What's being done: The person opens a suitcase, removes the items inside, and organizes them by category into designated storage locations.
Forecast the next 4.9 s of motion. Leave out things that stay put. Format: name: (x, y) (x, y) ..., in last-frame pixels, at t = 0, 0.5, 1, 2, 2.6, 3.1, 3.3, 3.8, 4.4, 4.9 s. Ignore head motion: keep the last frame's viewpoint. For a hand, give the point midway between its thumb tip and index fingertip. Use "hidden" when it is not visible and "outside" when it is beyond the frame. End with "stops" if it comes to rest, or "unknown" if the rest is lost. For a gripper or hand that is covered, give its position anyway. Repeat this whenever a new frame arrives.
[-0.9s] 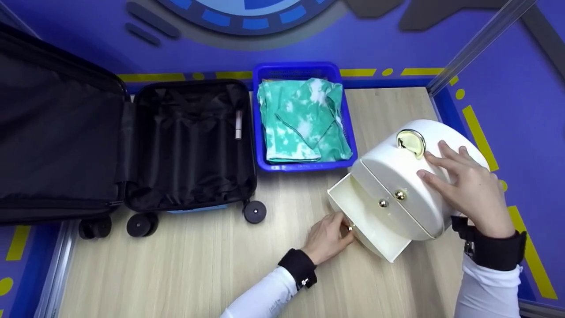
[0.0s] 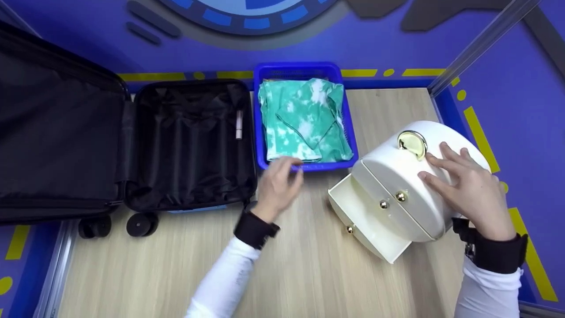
small pale pink lipstick tube: (239, 125) hidden hidden (244, 99) (328, 157) (366, 205) hidden hidden hidden hidden
left hand: (304, 170) (251, 114) (250, 127) (251, 101) (344, 161) (367, 208) (370, 219) (369, 231) (370, 217) (347, 222)

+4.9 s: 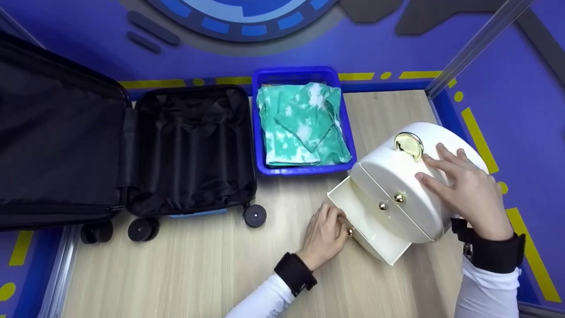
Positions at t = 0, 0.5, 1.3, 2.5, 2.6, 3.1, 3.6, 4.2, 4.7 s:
white cosmetic organizer box with gold ears: (418, 178) (418, 178) (418, 178) (418, 178) (418, 178) (418, 178) (418, 178) (420, 177) (419, 143)
cream drawer with gold knob: (366, 223) (366, 223) (369, 219) (376, 214) (378, 214) (376, 210) stops
left hand: (347, 224) (351, 236) (355, 229) (372, 214) (373, 213) (367, 221) (334, 234) (272, 226) (277, 226)
right hand: (424, 170) (425, 170) (424, 170) (424, 171) (425, 172) (424, 174) (407, 189) (393, 184) (409, 164)

